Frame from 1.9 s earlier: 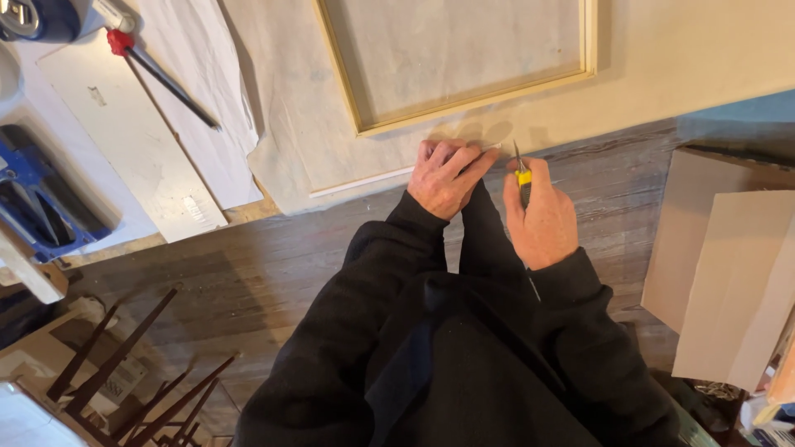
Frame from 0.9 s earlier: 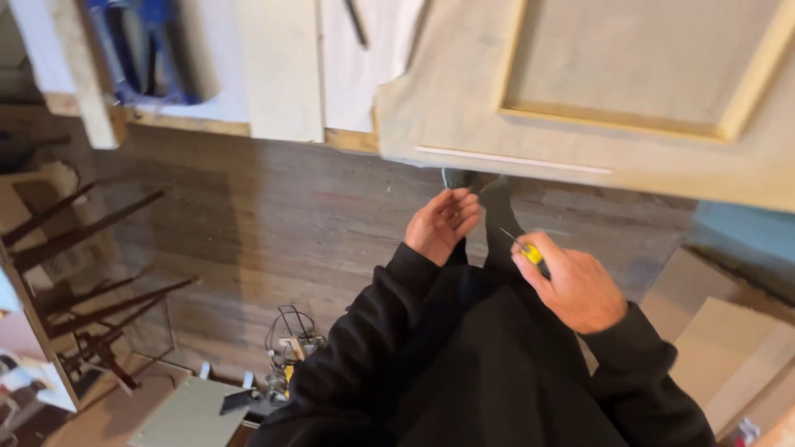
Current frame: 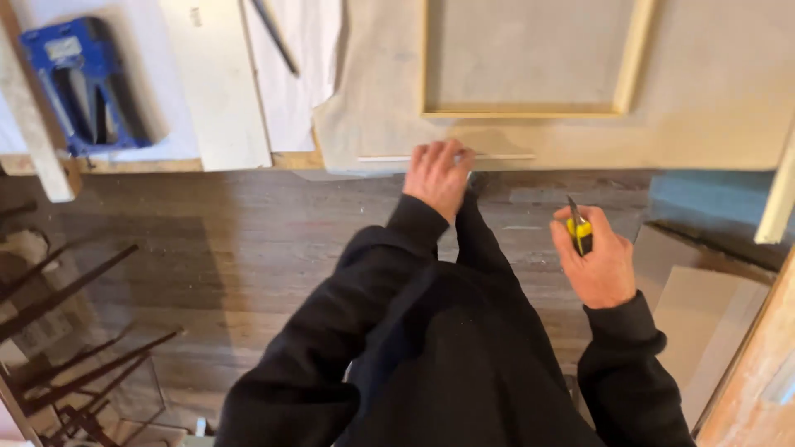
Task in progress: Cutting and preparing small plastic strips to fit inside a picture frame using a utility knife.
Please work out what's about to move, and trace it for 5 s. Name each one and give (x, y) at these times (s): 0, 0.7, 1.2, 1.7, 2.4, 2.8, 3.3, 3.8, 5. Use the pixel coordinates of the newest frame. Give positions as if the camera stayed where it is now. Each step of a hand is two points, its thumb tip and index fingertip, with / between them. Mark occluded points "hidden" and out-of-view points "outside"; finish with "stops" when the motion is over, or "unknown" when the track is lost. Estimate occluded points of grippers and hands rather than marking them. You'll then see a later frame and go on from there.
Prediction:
yellow and black utility knife: (580, 232) (582, 304) (567, 302) (605, 373) (569, 384) (574, 389) (579, 387) (610, 362) (615, 354)
long thin white plastic strip: (445, 156) (509, 216) (456, 275) (436, 321) (430, 347) (439, 343) (443, 349) (435, 352) (405, 351)
left hand: (465, 161)/(466, 157) (493, 165)/(486, 147) (511, 335)/(515, 326) (514, 368)/(513, 356) (512, 402)/(521, 390) (521, 410)/(529, 394) (523, 416)/(530, 397) (526, 412)/(530, 397) (544, 409)/(546, 401)
right hand: (556, 225)/(560, 218) (528, 292)/(525, 281) (504, 301)/(511, 288) (540, 359)/(559, 341) (545, 346)/(562, 356) (550, 350)/(567, 360) (557, 346)/(574, 351) (558, 346)/(573, 346) (568, 348)/(578, 346)

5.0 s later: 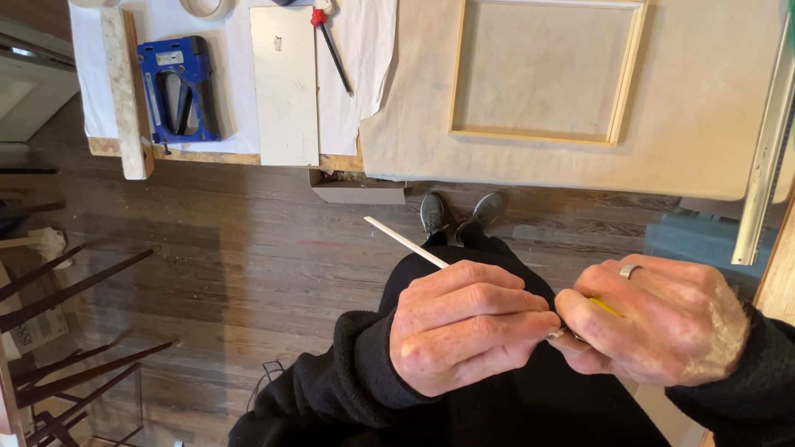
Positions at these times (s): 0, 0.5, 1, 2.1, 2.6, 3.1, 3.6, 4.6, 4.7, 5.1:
yellow and black utility knife: (601, 308) (619, 291) (570, 212) (556, 197) (555, 196) (552, 197) (549, 197) (538, 200) stops
long thin white plastic strip: (441, 263) (464, 206) (470, 156) (481, 150) (480, 152) (480, 149) (480, 151) (474, 158) stops
left hand: (544, 335)/(547, 321) (550, 247)/(564, 236) (539, 164)/(547, 165) (541, 156)/(561, 159) (541, 158)/(560, 159) (546, 161)/(559, 157) (541, 162)/(558, 157) (537, 169)/(549, 164) stops
right hand: (563, 308)/(571, 302) (585, 281)/(595, 275) (558, 202)/(569, 188) (547, 192)/(562, 178) (547, 191)/(559, 177) (543, 192)/(559, 176) (540, 189)/(550, 177) (530, 198)/(540, 194) stops

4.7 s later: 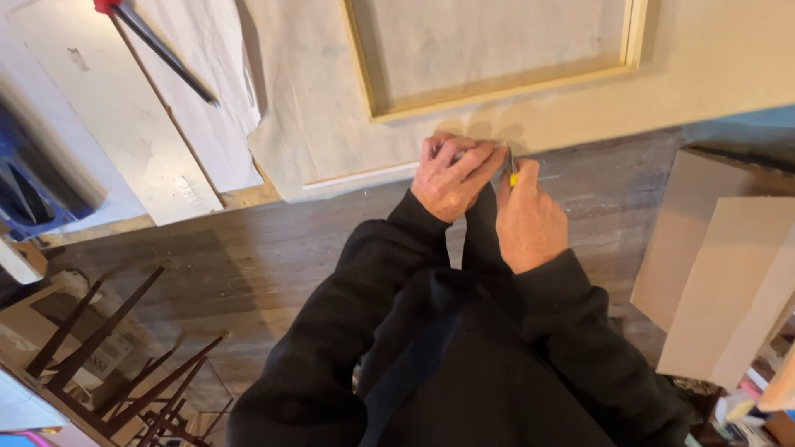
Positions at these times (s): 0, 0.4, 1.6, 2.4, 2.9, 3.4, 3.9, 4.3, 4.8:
yellow and black utility knife: (513, 180) (510, 178) (525, 186) (516, 175) (512, 179) (526, 191) (518, 178) stops
left hand: (487, 163)/(504, 149) (484, 164)/(503, 149) (502, 146)/(503, 142) stops

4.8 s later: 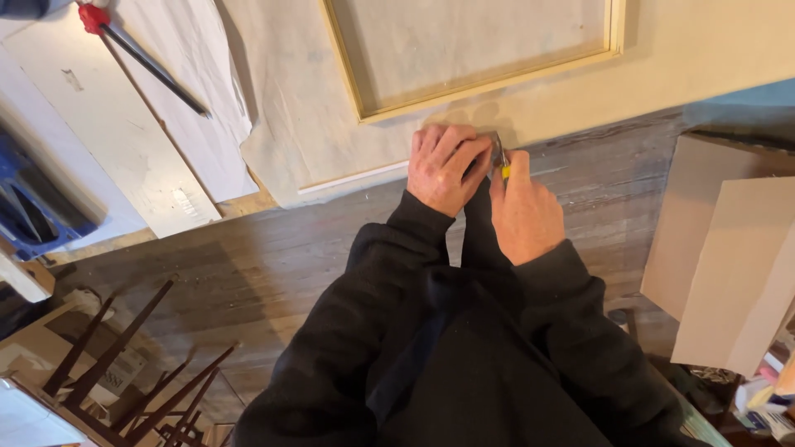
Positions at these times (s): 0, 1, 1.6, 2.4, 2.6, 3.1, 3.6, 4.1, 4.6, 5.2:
yellow and black utility knife: (506, 173) (533, 137) (557, 214) (509, 195) (498, 171) (515, 150) (304, 266) (255, 269) (249, 267) (256, 263)
long thin white plastic strip: (399, 165) (405, 160) (402, 165) (415, 164) (420, 163) (423, 163) (437, 162) stops
left hand: (491, 142)/(490, 144) (488, 136)/(494, 134) (416, 177)/(420, 169) (405, 166)/(406, 169) (411, 168)/(409, 174) (406, 164)/(414, 171) (263, 275)/(258, 260) (248, 259)/(231, 237) (255, 255)/(233, 233) (247, 259)/(228, 232)
right hand: (497, 175)/(508, 163) (502, 139)/(511, 128) (527, 223)/(544, 211) (475, 183)/(485, 186) (474, 169)/(480, 160) (489, 147)/(496, 141) (301, 265)/(290, 230) (251, 259)/(245, 230) (248, 259)/(239, 231) (256, 255)/(244, 228)

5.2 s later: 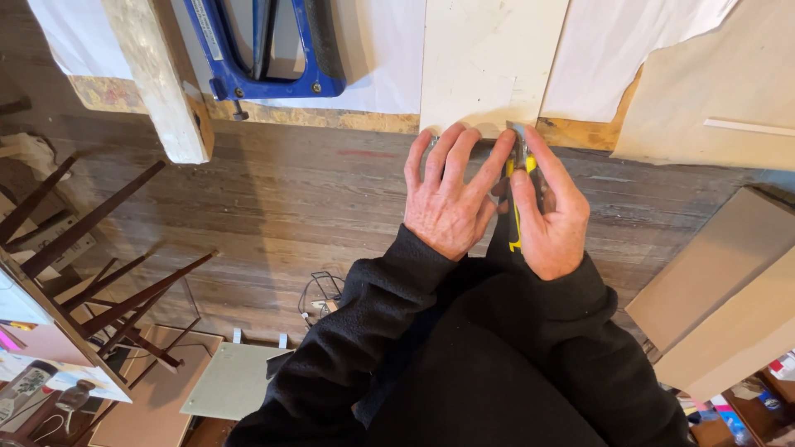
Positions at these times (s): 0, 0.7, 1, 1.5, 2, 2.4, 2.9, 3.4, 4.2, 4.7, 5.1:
yellow and black utility knife: (518, 190) (524, 190) (526, 189) (520, 192) (537, 200) (714, 244) outside outside outside stops
tiny white plastic offcut: hidden hidden hidden hidden (511, 133) (715, 170) outside outside (794, 122) stops
left hand: (481, 180)/(514, 134) (482, 180)/(512, 129) (482, 180)/(511, 130) (470, 185)/(500, 139) (478, 188)/(504, 148) (598, 212)/(628, 186) (759, 204)/outside (721, 184)/(779, 142) (724, 179)/(786, 128) (723, 179)/(780, 128) (716, 179)/(780, 125)
right hand: (516, 179)/(527, 135) (520, 177)/(527, 134) (522, 176)/(527, 133) (517, 186)/(520, 140) (533, 196)/(541, 144) (695, 235)/(750, 183) (784, 192)/outside (786, 186)/outside (775, 180)/outside (770, 179)/outside (772, 178)/outside

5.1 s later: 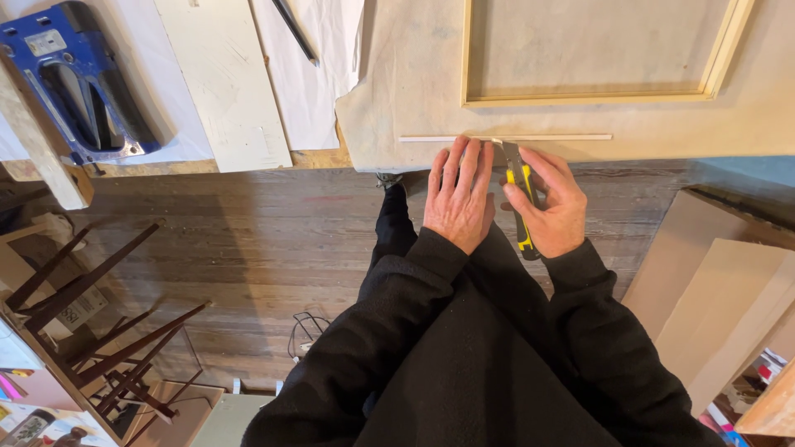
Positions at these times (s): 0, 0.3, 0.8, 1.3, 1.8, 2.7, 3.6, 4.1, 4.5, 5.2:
yellow and black utility knife: (520, 199) (522, 197) (523, 198) (521, 198) (522, 200) (530, 201) (489, 212) (307, 216) stops
left hand: (488, 189)/(491, 143) (489, 188)/(491, 144) (488, 188)/(491, 143) (487, 189)/(491, 141) (489, 189)/(497, 140) (490, 181)/(503, 140) (450, 203)/(461, 169) (298, 213)/(291, 179) (296, 214)/(289, 176) (298, 218)/(283, 177)
right hand: (502, 185)/(520, 146) (503, 185)/(523, 145) (506, 186)/(523, 147) (503, 186)/(522, 147) (503, 186)/(520, 149) (511, 185)/(529, 149) (480, 199)/(502, 163) (298, 208)/(292, 175) (296, 209)/(290, 177) (292, 210)/(286, 177)

